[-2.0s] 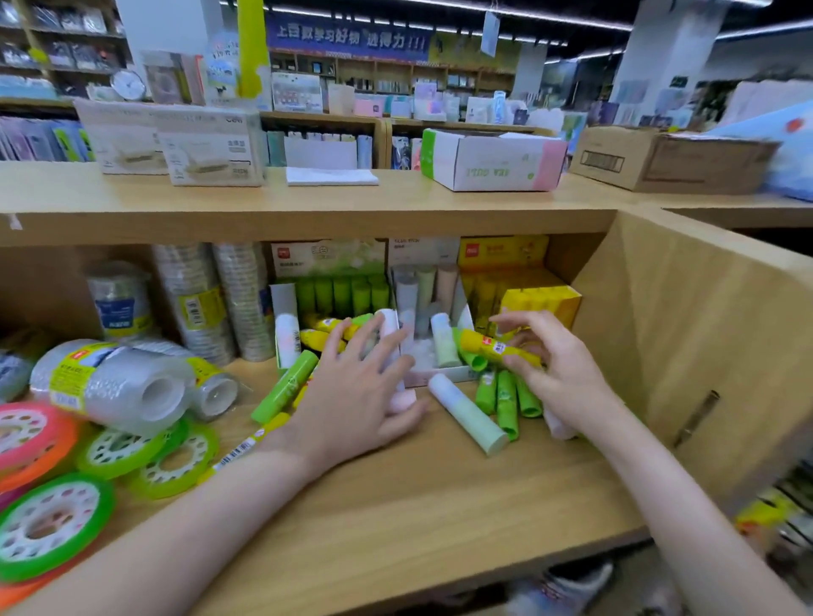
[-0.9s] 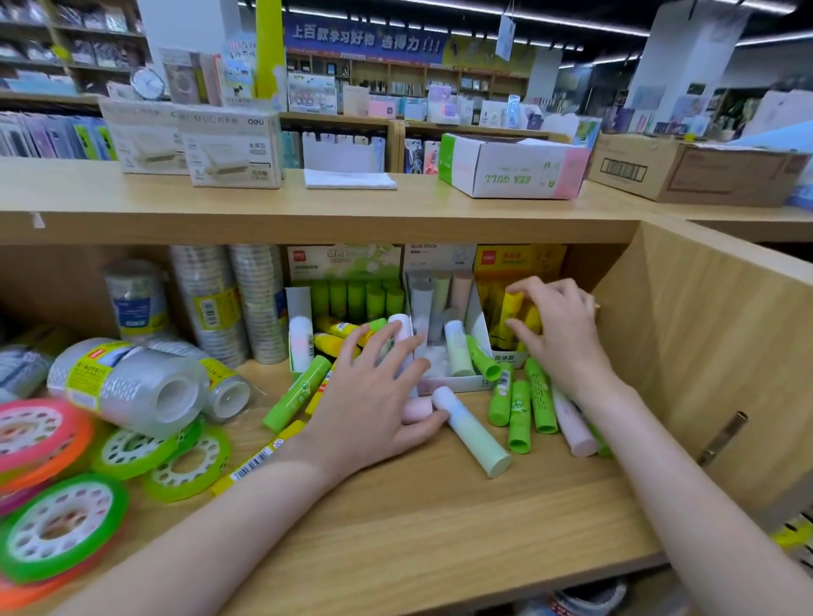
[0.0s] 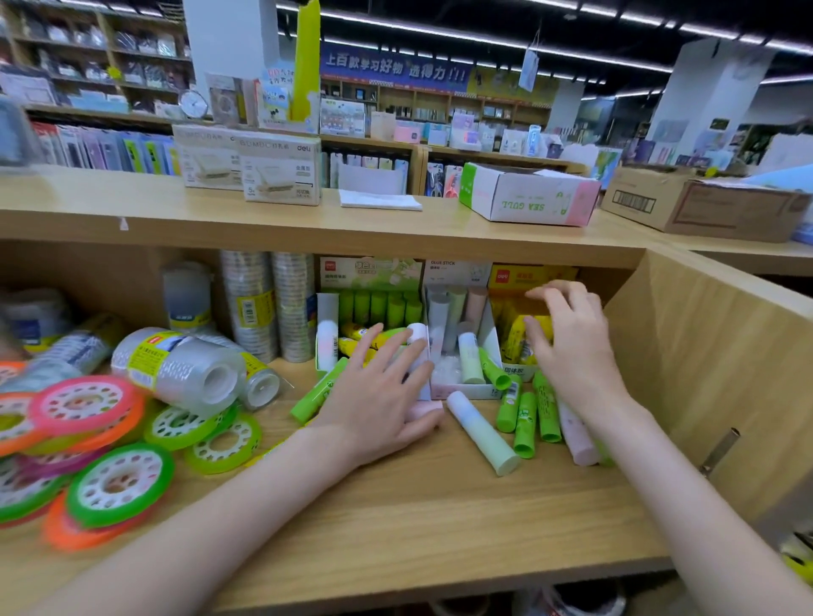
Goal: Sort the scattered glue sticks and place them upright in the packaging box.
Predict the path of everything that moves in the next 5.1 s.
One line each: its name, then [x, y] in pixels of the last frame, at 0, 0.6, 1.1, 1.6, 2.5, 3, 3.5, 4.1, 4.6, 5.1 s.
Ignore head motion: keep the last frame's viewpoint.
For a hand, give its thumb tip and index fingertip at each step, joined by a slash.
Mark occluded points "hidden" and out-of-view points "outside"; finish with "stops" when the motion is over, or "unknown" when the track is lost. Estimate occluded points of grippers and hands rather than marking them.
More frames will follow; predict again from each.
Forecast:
yellow glue stick: [385, 337] [368, 342] [518, 321] [520, 332] [518, 339] hidden hidden hidden hidden hidden
yellow glue stick: [352, 348] [352, 348] [352, 348] [352, 348] [360, 352] [418, 314] [528, 325] [530, 311] [518, 329] hidden
yellow glue stick: [342, 391] [342, 391] [342, 391] [342, 391] [353, 392] [359, 378] hidden hidden hidden hidden
left hand: [435, 407]/[411, 375] [372, 426]/[369, 371] [439, 414]/[429, 377] [446, 425]/[449, 397] [367, 400]/[337, 359] [377, 399]/[353, 375] [397, 379]/[396, 364] [393, 378]/[396, 365] [393, 379]/[396, 360] [374, 375]/[369, 349]
right hand: [522, 316]/[522, 297] [376, 349]/[368, 338] [522, 321]/[534, 283] [524, 349]/[528, 317] [368, 351]/[369, 330] [439, 325]/[441, 309] [526, 344]/[531, 316] [520, 314]/[545, 300] [519, 332]/[518, 315] [473, 345]/[458, 324]

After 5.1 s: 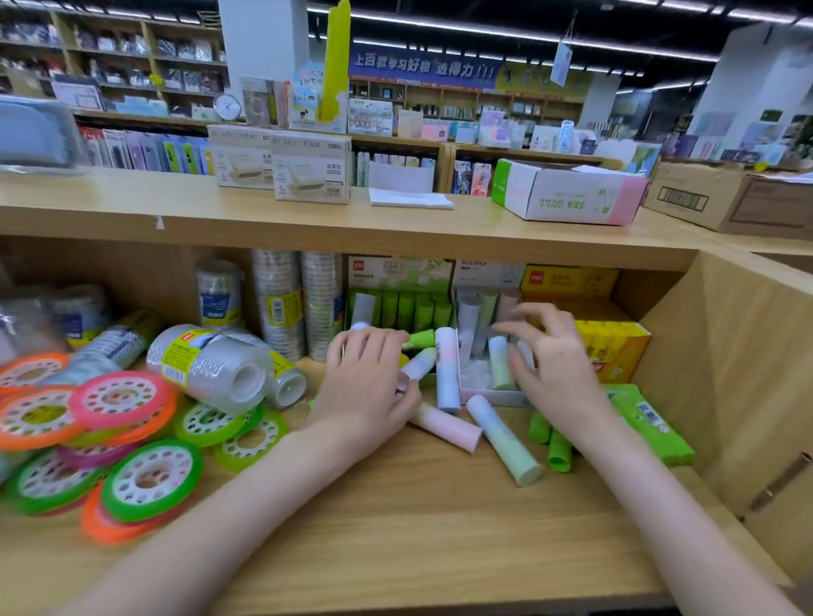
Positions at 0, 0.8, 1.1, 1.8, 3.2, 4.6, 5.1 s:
yellow glue stick: hidden [424, 359] [566, 333] [525, 356] hidden hidden hidden
pastel green glue stick: [500, 362] [500, 362] [500, 362] [500, 362] [503, 356] [481, 337] [484, 336]
pastel white-green glue stick: [418, 365] [402, 380] hidden hidden hidden hidden [422, 359]
left hand: [402, 379]/[397, 352] [350, 419]/[356, 394] [448, 411]/[439, 378] [453, 397]/[449, 375] [445, 394]/[448, 373] [439, 391]/[448, 371] [417, 374]/[424, 348]
right hand: [506, 350]/[490, 328] [421, 385]/[423, 328] [563, 311]/[561, 327] [528, 364]/[503, 326] [545, 367]/[486, 371] [501, 331]/[494, 315] [522, 352]/[502, 297]

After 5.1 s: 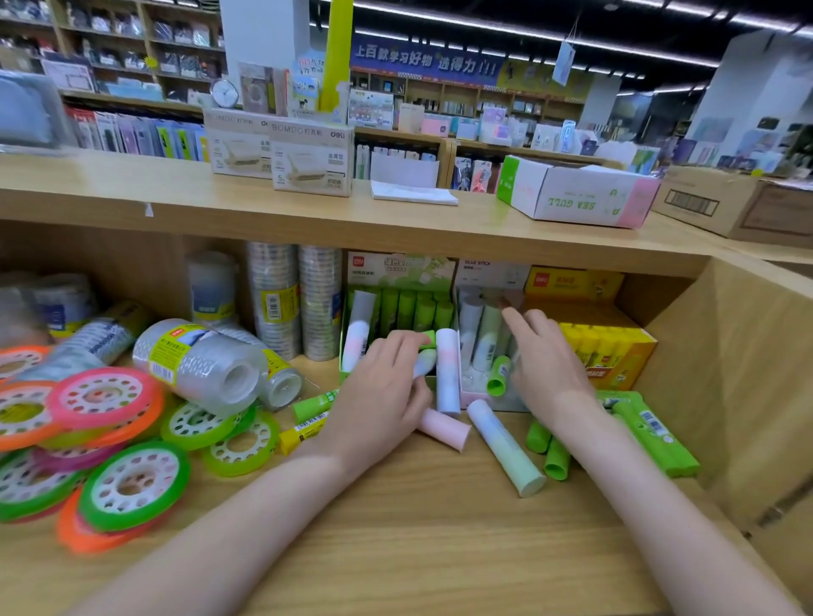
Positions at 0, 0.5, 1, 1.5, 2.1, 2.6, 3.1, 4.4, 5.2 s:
pastel green glue stick: [486, 338] [493, 320] [493, 320] [493, 320] [493, 320] [493, 320] [493, 320] [493, 320] hidden
pastel blue-pink glue stick: [447, 370] [445, 362] [445, 362] [519, 340] [495, 351] [469, 347] [473, 336] stops
pastel blue-green glue stick: [506, 447] [506, 447] [506, 447] [506, 447] [506, 447] [506, 447] [499, 424] [481, 356] [481, 356]
bright green glue stick: [499, 375] [499, 375] [499, 375] [499, 375] [499, 375] [499, 375] [499, 375] [518, 377] [474, 361]
pastel white-green glue stick: [424, 362] [416, 360] [416, 360] [426, 359] [425, 359] [425, 360] [426, 360] [417, 368] [390, 321]
left hand: [417, 377]/[425, 349] [392, 362]/[410, 336] [396, 362]/[410, 337] [399, 368]/[418, 343] [399, 368]/[417, 354] [400, 367]/[417, 354] [401, 369]/[418, 356] [411, 368]/[416, 342] [392, 353]/[415, 308]
right hand: [524, 355]/[505, 298] [437, 374]/[457, 343] [428, 381]/[456, 338] [539, 360]/[540, 334] [497, 346]/[512, 318] [476, 337]/[473, 308] [507, 425]/[515, 398] [510, 385]/[523, 377] [474, 361]/[477, 308]

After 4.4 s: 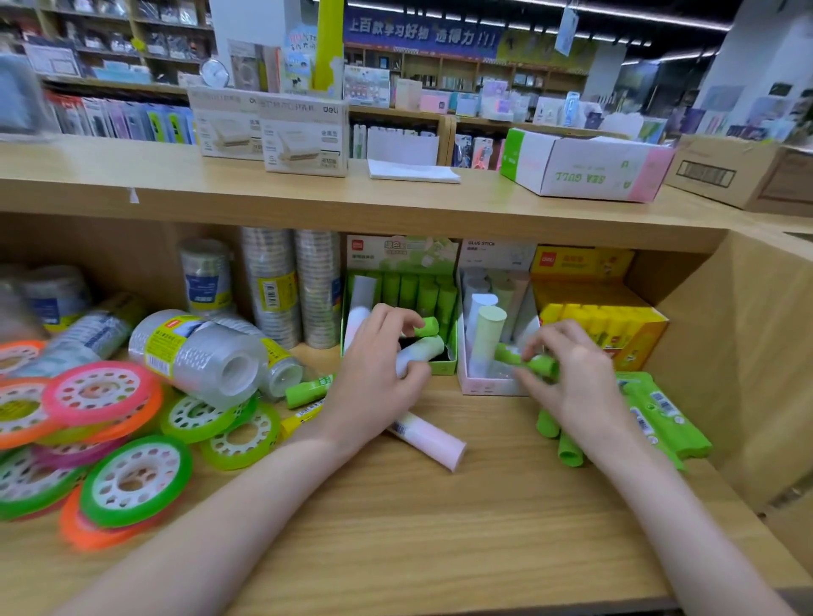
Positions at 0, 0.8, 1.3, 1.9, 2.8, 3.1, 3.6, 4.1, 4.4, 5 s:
bright green glue stick: [526, 361] [481, 341] [444, 315] [440, 318] [447, 333] stops
pastel pink glue stick: [427, 439] [427, 439] [427, 439] [427, 439] [427, 439] [427, 439] [512, 387] [565, 331] [519, 327] [520, 321]
pastel white-green glue stick: [420, 353] [390, 306] [373, 307] [378, 305] [370, 314] [368, 313] [401, 318] [423, 353] [423, 360] [420, 363]
left hand: [414, 354]/[419, 326] [394, 338]/[417, 291] [388, 332]/[398, 283] [383, 336]/[405, 290] [377, 344]/[396, 299] [378, 343]/[397, 301] [391, 335]/[411, 288] [406, 364]/[437, 334] [406, 370]/[434, 344] [417, 375]/[425, 355]
right hand: [517, 368]/[530, 359] [480, 345]/[482, 289] [445, 315]/[446, 290] [445, 316]/[440, 296] [455, 325]/[447, 301] [429, 418]/[454, 413] [538, 368]/[554, 338] [579, 318]/[590, 291] [521, 305]/[525, 299] [556, 325]/[534, 286]

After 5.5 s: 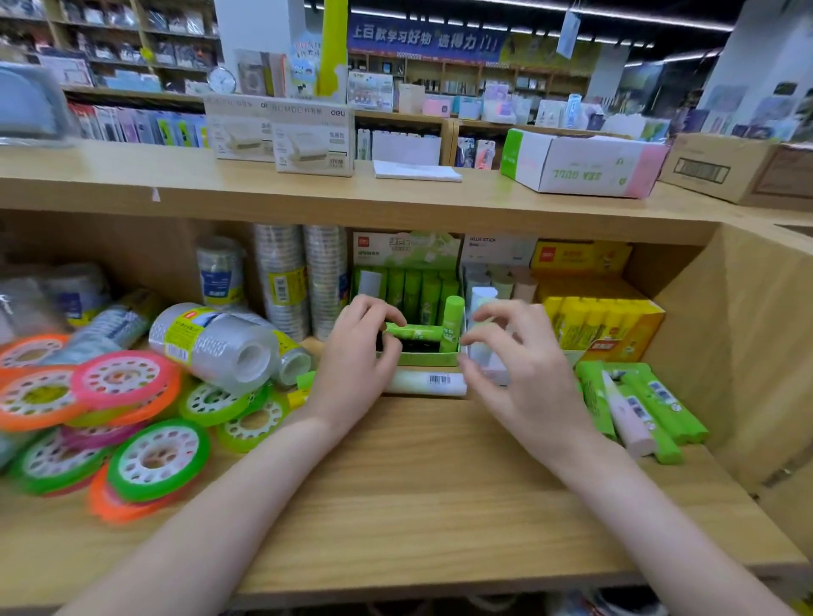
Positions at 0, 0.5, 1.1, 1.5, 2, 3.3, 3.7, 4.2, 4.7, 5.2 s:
pastel white-green glue stick: [423, 382] [519, 357] [545, 318] [547, 323] [519, 318] [509, 306] stops
left hand: [388, 330]/[400, 324] [395, 337]/[410, 324] [407, 358]/[412, 352] [403, 359]/[409, 353] [402, 359]/[406, 355] [392, 354]/[402, 336] [396, 347]/[407, 325] [413, 321]/[407, 304] [420, 321]/[419, 304] [425, 319]/[418, 293]
right hand: [458, 359]/[460, 346] [531, 366]/[538, 327] [540, 310]/[572, 285] [521, 331]/[548, 306] [514, 314]/[523, 275] [485, 364]/[474, 365] [440, 314]/[430, 291] [441, 314]/[447, 295] [437, 307]/[446, 288] [450, 297]/[457, 277]

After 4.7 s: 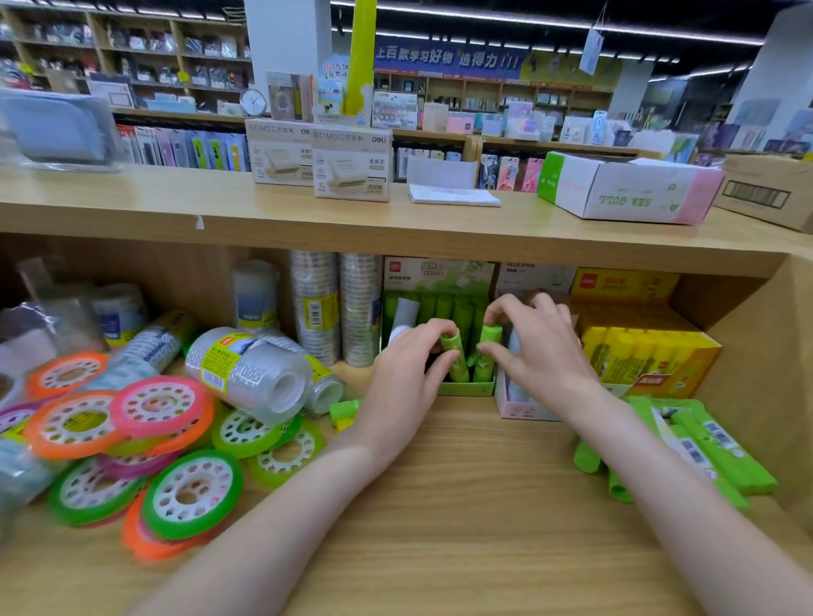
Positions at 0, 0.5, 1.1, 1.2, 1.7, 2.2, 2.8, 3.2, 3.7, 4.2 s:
bright green glue stick: [453, 356] [458, 354] [445, 345] [451, 342] [507, 331] [486, 349] stops
pastel blue-white glue stick: [403, 320] hidden hidden hidden [432, 336] [429, 327] [588, 319] [577, 344] [570, 352] [567, 358]
left hand: [457, 351]/[456, 333] [462, 350]/[457, 323] [437, 333]/[430, 308] [435, 328]/[425, 309] [419, 351]/[421, 318] [426, 343]/[421, 298] [459, 376]/[473, 333] [461, 389]/[491, 331] stops
right hand: [474, 336]/[484, 316] [488, 326]/[496, 306] [504, 329]/[487, 315] [490, 326]/[484, 318] [500, 323]/[505, 309] [496, 343]/[496, 331] [624, 282]/[633, 276] [575, 320]/[584, 318] [582, 318]/[580, 314] [577, 311]/[581, 308]

